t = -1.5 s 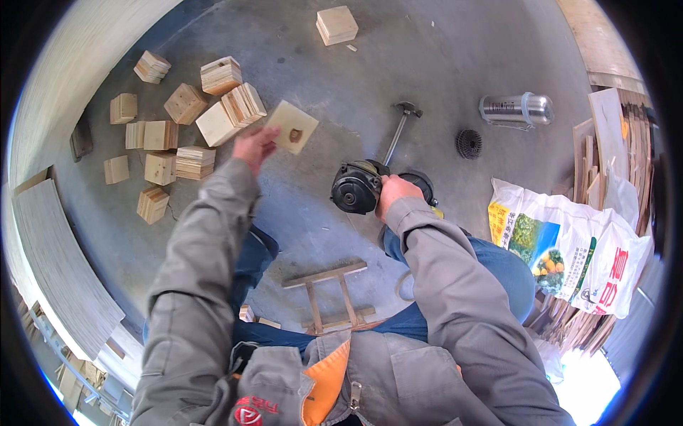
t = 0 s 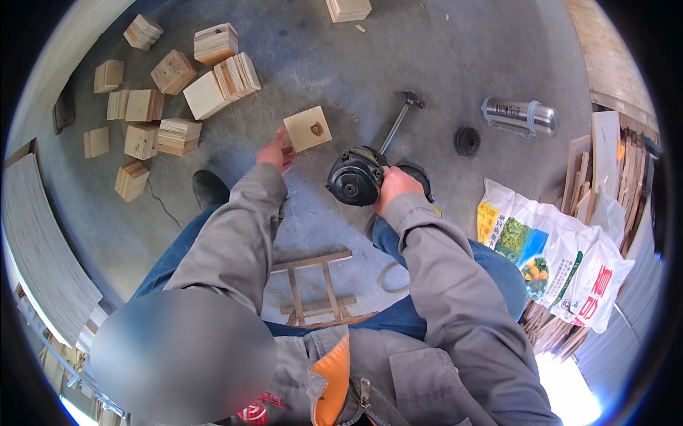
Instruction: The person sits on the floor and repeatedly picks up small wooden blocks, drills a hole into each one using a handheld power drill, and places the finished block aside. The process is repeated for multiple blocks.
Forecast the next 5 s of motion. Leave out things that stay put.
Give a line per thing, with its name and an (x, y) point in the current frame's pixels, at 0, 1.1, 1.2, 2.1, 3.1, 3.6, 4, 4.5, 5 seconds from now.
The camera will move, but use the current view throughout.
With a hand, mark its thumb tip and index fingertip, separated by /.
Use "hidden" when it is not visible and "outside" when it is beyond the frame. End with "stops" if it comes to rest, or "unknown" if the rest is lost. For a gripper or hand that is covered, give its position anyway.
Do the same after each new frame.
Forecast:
yellow and black nail gun: (366, 177) (375, 160) (382, 159) (353, 128) (368, 161) (361, 163) (356, 164) stops
left hand: (280, 128)/(286, 141) (223, 232)/(195, 182) (213, 229)/(178, 173) (171, 223)/(136, 163) (197, 203)/(171, 146) (221, 209)/(195, 153) (232, 209)/(210, 155) (240, 210)/(221, 155) (275, 170)/(270, 134)
right hand: (376, 193)/(382, 178) (393, 180)/(389, 166) (396, 186)/(392, 169) (359, 158)/(356, 139) (387, 185)/(384, 172) (380, 185)/(379, 175) (375, 186)/(378, 177) stops

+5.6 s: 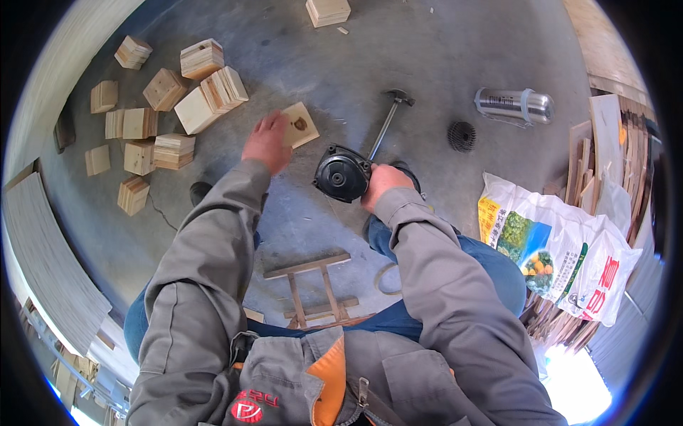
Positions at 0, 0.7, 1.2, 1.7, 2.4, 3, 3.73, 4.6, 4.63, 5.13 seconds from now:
layered wooden block with a dark knot: (298, 126) (284, 100) (306, 128) stops
yellow and black nail gun: (347, 175) (348, 174) (348, 174) (353, 171) (341, 149) (337, 152) (400, 126) (449, 155) (448, 154) (445, 147)
left hand: (286, 143)/(285, 116) (278, 114)/(260, 103) (292, 152)/(295, 157) (171, 93)/(182, 89) (61, 235)/(48, 201) (82, 225)/(61, 179) (117, 214)/(94, 169) (176, 242)/(173, 181) (177, 240)/(174, 179) (184, 233)/(192, 175)
right hand: (369, 191)/(370, 179) (371, 191)/(373, 178) (371, 191)/(371, 176) (379, 186)/(375, 171) (363, 173)/(357, 148) (357, 171)/(353, 150) (419, 156)/(417, 140) (463, 173)/(464, 173) (464, 173)/(464, 172) (463, 153)/(462, 137)

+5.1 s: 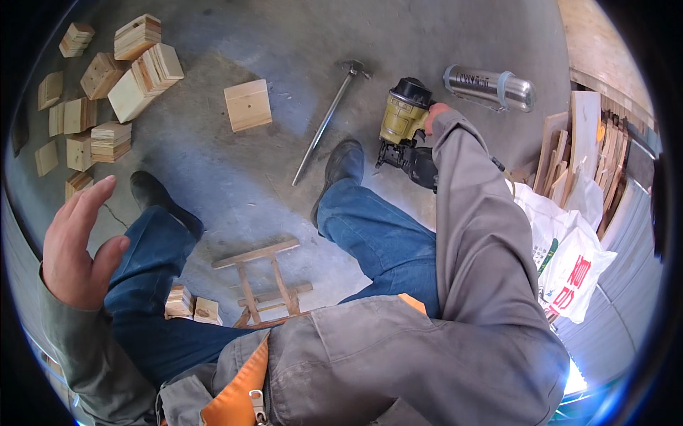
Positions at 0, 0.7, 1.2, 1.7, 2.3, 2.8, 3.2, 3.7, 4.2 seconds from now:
layered wooden block with a dark knot: (248, 105) (248, 105) (242, 102) (252, 88) (248, 67) (238, 70) stops
yellow and black nail gun: (406, 124) (390, 146) (398, 145) stops
steel claw hammer: (329, 117) (329, 117) (329, 117) (329, 117) (329, 117) (329, 117) (331, 112) (320, 103) (336, 110)
left hand: (106, 249)/(103, 184) (114, 245)/(110, 177) (124, 296)/(98, 228) (134, 326)/(101, 263) (143, 307)/(118, 242) (145, 311)/(123, 249) (150, 309)/(129, 249) (152, 306)/(133, 247) (163, 302)/(149, 242)
right hand: (425, 132)/(426, 114) (413, 136)/(407, 125) (240, 117)/(270, 69) (272, 80)/(276, 77) (296, 64)/(285, 72) (321, 131)/(344, 128) (324, 129)/(331, 126) (301, 115)/(312, 124) (323, 122)/(326, 126)

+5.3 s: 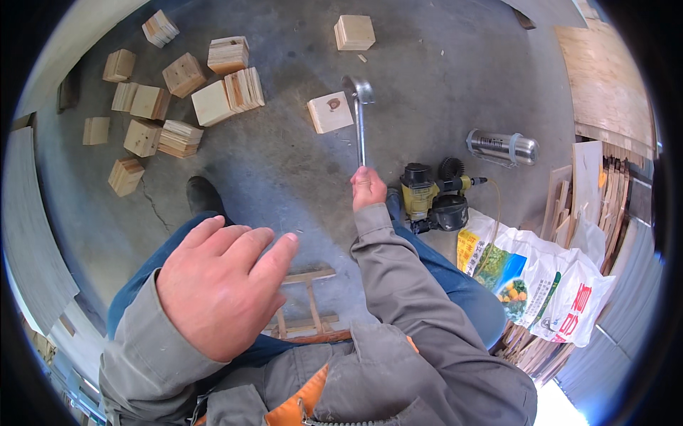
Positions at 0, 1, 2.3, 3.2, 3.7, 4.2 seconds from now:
steel claw hammer: (360, 130) (368, 128) (337, 161) (337, 123) (337, 160) (355, 208)
right hand: (359, 169)/(351, 182) (370, 165)/(363, 181) (350, 183)/(350, 197) (369, 160)/(360, 171) (348, 180)/(352, 193) (342, 210)/(345, 224)

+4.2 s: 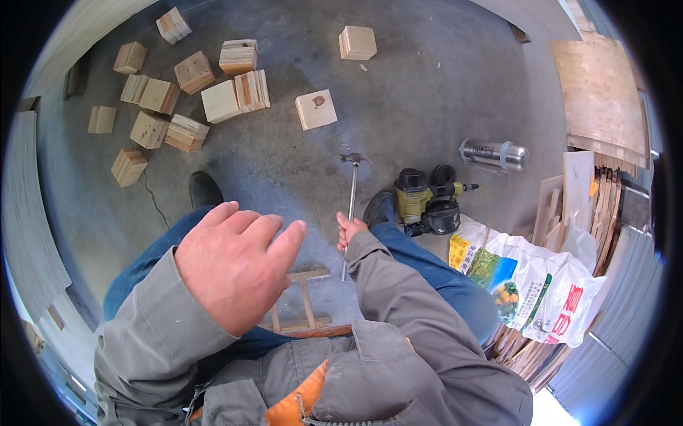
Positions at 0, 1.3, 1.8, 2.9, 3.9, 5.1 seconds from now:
layered wooden block with a dark knot: (316, 110) (316, 110) (316, 110) (314, 111) (319, 146) (319, 146)
yellow and black nail gun: (425, 200) (455, 203) hidden (429, 166) (466, 197) (431, 214)
left hand: (269, 280)/(293, 231) (267, 267)/(299, 214) (289, 254)/(313, 202) (283, 272)/(310, 218) (281, 259)/(309, 210) (286, 252)/(309, 209)
right hand: (337, 212)/(340, 226) (441, 181)/(449, 175) (389, 146)/(391, 120) (328, 125)/(324, 96) (454, 204)/(457, 183) (440, 232)/(431, 214)

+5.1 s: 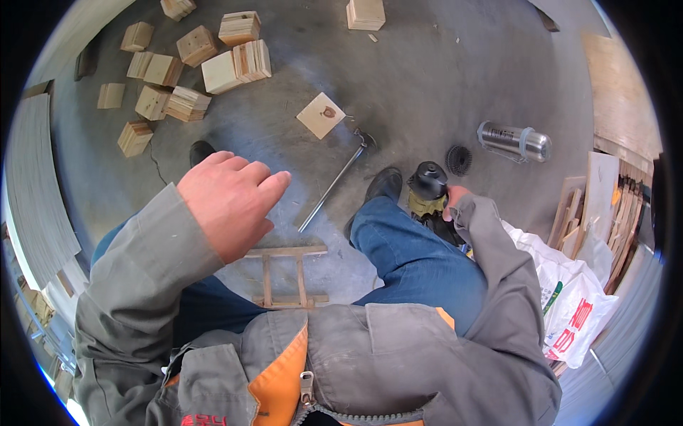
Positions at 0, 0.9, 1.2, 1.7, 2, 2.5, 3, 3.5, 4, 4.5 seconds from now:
yellow and black nail gun: (430, 196) (430, 183) (432, 181) (390, 153) (254, 137) (233, 127) (240, 139) (420, 168) (443, 182) (453, 199)
left hand: (253, 223)/(278, 178) (238, 221)/(258, 179) (235, 220)/(253, 180) (267, 236)/(281, 209) (262, 246)/(268, 226) (239, 268)/(246, 239) (245, 261)/(253, 239) (247, 253)/(269, 218) (249, 219)/(267, 181) (272, 169)/(278, 139)
right hand: (448, 218)/(441, 198) (429, 205)/(432, 206) (440, 203)/(442, 205) (437, 175)/(435, 167) (395, 150)/(394, 146) (372, 144)/(369, 133) (390, 155)/(390, 149) (455, 188)/(454, 181) (449, 204)/(448, 199) (435, 219)/(438, 218)

